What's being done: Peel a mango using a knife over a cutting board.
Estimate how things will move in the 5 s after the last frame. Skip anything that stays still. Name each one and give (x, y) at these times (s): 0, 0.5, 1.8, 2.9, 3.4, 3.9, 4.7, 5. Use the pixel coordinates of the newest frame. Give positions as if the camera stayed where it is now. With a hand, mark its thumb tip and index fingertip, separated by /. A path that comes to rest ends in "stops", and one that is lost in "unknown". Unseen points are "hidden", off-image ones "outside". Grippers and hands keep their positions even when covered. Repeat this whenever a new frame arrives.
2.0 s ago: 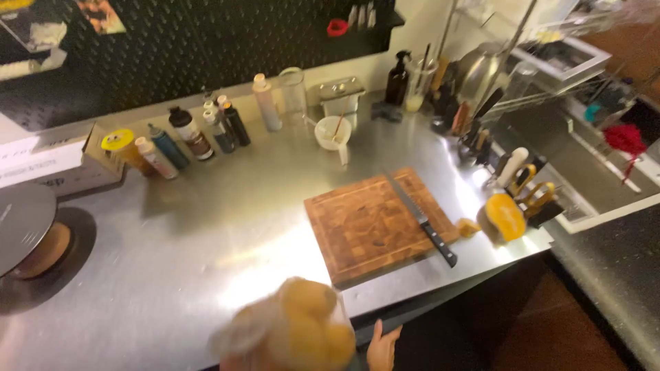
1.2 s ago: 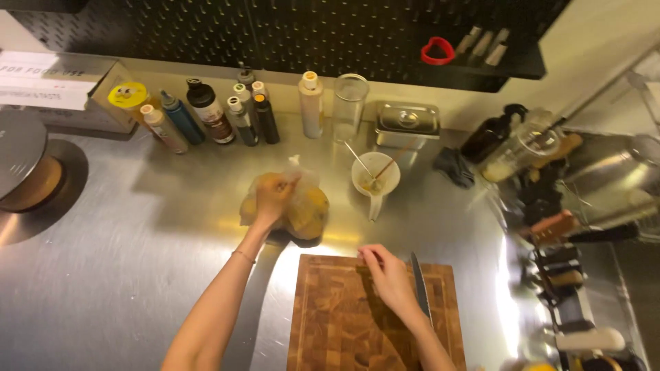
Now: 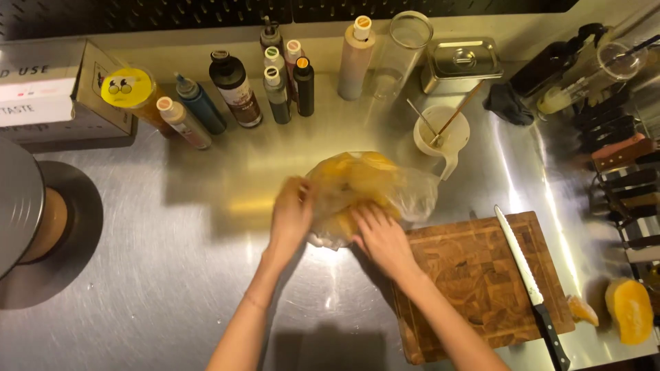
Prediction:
clear plastic bag of mangoes: (359, 196) (328, 182) (117, 5) stops
whole yellow mango: hidden hidden (281, 132) (278, 124) (270, 117) (269, 115) (261, 112) (262, 114)
serrated knife with black handle: (531, 289) (531, 289) (425, 217) (280, 104) (242, 110) (261, 84) (249, 64) (246, 52)
left hand: (313, 192)/(310, 189) (320, 176)/(312, 167) (254, 120)/(301, 123) (239, 110)/(286, 112) (223, 107)/(279, 106) (239, 116)/(276, 107) (230, 112)/(251, 102) (232, 115)/(251, 106)
right hand: (353, 233)/(355, 214) (352, 160)/(355, 144) (435, 252)/(456, 234) (337, 140)/(334, 111) (294, 156)/(287, 107) (300, 139)/(302, 92) (293, 125)/(298, 72) (287, 117)/(292, 68)

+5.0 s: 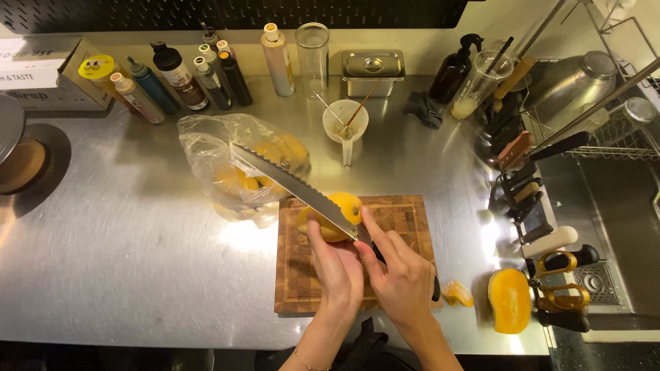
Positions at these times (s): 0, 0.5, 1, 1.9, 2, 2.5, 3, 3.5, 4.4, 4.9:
whole yellow mango: (333, 216) (335, 217) (335, 224) (339, 230) (339, 230) (341, 224) (342, 226) (345, 232) (346, 237) (348, 240)
serrated knife with black handle: (335, 216) (336, 207) (342, 208) (402, 236) (403, 233) (331, 249) (331, 251) (332, 251) (333, 248) (334, 244)
small round mango end slice: hidden hidden (357, 215) (387, 236) stops
left hand: (310, 221)/(324, 203) (312, 220)/(343, 203) (314, 223)/(350, 206) (310, 215)/(346, 209) (307, 213)/(346, 210) (312, 210)/(345, 209) (315, 212)/(344, 214) (316, 219)/(342, 214) (320, 222)/(353, 214) (323, 224)/(356, 216)
right hand: (357, 246)/(368, 208) (359, 242)/(371, 207) (365, 242)/(371, 208) (412, 241)/(406, 263) (410, 243)/(403, 259) (360, 272)/(355, 242) (366, 273)/(357, 244) (368, 273)/(364, 238) (376, 272)/(369, 234) (377, 270)/(368, 234)

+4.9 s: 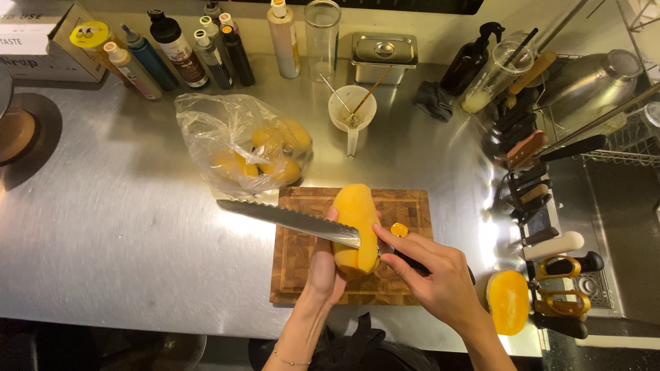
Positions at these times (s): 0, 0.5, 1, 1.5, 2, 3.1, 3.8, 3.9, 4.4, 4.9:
whole yellow mango: (355, 229) (361, 232) (364, 235) (367, 239) (369, 247) (373, 266) (322, 226) (325, 222) (336, 215) (341, 218)
serrated knife with black handle: (340, 233) (345, 226) (347, 220) (353, 214) (354, 211) (363, 201) (399, 209) (406, 206) (327, 236) (336, 233)
strip of mango peel: hidden hidden hidden hidden hidden (406, 244) (392, 238) (370, 251) stops
left hand: (329, 211)/(364, 204) (333, 216)/(365, 211) (335, 221)/(364, 216) (341, 224)/(367, 218) (344, 226)/(369, 229) (357, 248)/(375, 239) (295, 207)/(334, 201) (295, 204)/(332, 197) (297, 205)/(336, 196) (309, 208)/(344, 199)
right hand: (384, 262)/(377, 224) (387, 252)/(386, 213) (391, 250)/(385, 214) (393, 243)/(390, 209) (393, 242)/(391, 208) (403, 240)/(398, 210) (415, 241)/(412, 219) (413, 239)/(415, 214) (361, 262)/(359, 229) (369, 260)/(368, 230)

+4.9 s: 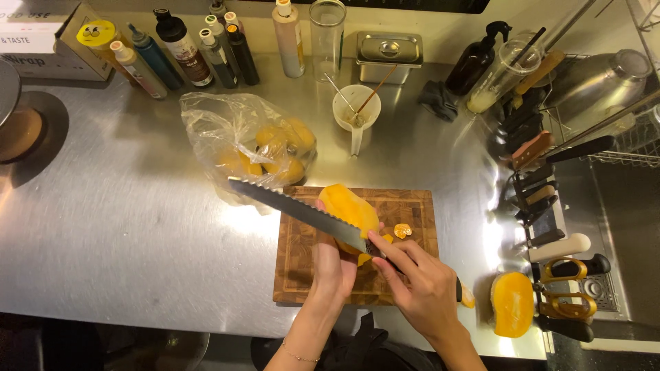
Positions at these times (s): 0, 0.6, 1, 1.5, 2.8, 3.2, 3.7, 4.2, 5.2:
whole yellow mango: (348, 216) (350, 218) (351, 222) (355, 232) (369, 251) (371, 256) (315, 214) (338, 208) (345, 210)
serrated knife with black handle: (342, 232) (340, 243) (342, 240) (342, 244) (355, 205) (361, 198) (399, 202) (354, 210) (339, 223)
strip of mango peel: hidden hidden hidden hidden hidden (404, 236) (376, 221) (375, 283) (375, 283)
left hand: (315, 207)/(350, 198) (316, 206)/(353, 198) (317, 208)/(357, 201) (325, 213)/(366, 208) (345, 220)/(385, 226) (352, 225)/(381, 222) (290, 199)/(322, 189) (307, 194)/(345, 189) (312, 205)/(347, 195)
right hand: (375, 259)/(375, 229) (383, 270)/(377, 231) (388, 269)/(381, 235) (393, 271)/(386, 230) (400, 238)/(395, 204) (404, 233)/(396, 204) (420, 230)/(416, 210) (393, 240)/(404, 202) (379, 250)/(376, 217)

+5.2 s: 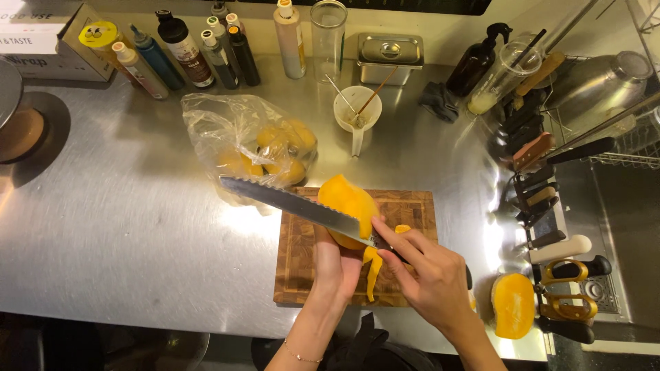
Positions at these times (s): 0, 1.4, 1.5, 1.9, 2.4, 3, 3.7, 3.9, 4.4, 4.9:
whole yellow mango: (346, 211) (359, 234) (360, 237) (364, 245) (368, 255) (344, 228) (347, 208) (346, 209) (345, 212) (351, 214)
serrated knife with black handle: (340, 224) (353, 221) (354, 219) (359, 211) (367, 197) (407, 183) (334, 230) (337, 228) stops
strip of mango peel: hidden hidden hidden hidden (398, 248) (407, 237) (404, 229) stops
left hand: (313, 206)/(348, 196) (329, 210)/(361, 205) (333, 212)/(367, 210) (341, 214)/(386, 217) (344, 216)/(396, 227) (324, 203)/(358, 200) (317, 200)/(355, 193) (329, 203)/(354, 194) (320, 206)/(350, 196) (320, 208)/(360, 199)
right hand: (381, 251)/(377, 217) (399, 255)/(394, 217) (400, 253)/(395, 215) (405, 244)/(400, 207) (411, 236)/(407, 200) (427, 222)/(426, 196) (372, 255)/(372, 221) (369, 254)/(369, 220) (370, 250)/(370, 220) (382, 253)/(381, 219)

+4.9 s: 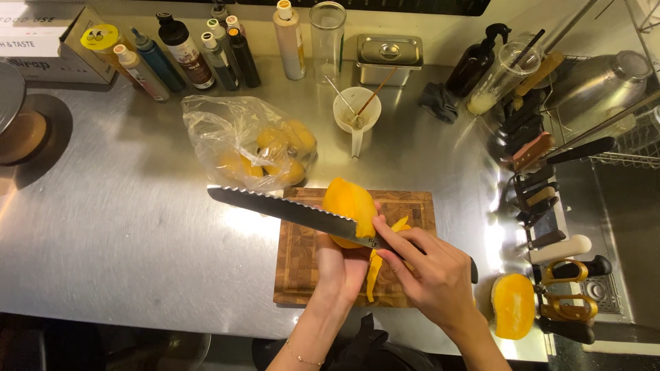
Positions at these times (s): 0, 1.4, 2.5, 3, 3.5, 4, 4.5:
whole yellow mango: (350, 212) (356, 227) (359, 243) (365, 255) (367, 261) (337, 227) (338, 208)
serrated knife with black handle: (338, 227) (340, 229) (343, 222) (354, 207) (362, 201) (399, 191) (358, 213)
strip of mango peel: hidden hidden hidden hidden (395, 259) (410, 235) (389, 252)
left hand: (319, 207)/(359, 198) (322, 208)/(360, 200) (323, 217)/(381, 224) (345, 216)/(396, 236) (349, 220)/(390, 232) (323, 206)/(358, 215) (303, 187)/(351, 190)
right hand: (381, 250)/(379, 217) (396, 259)/(389, 220) (397, 253)/(392, 215) (404, 240)/(399, 200) (411, 238)/(401, 205) (424, 229)/(419, 207) (398, 245)/(403, 211)

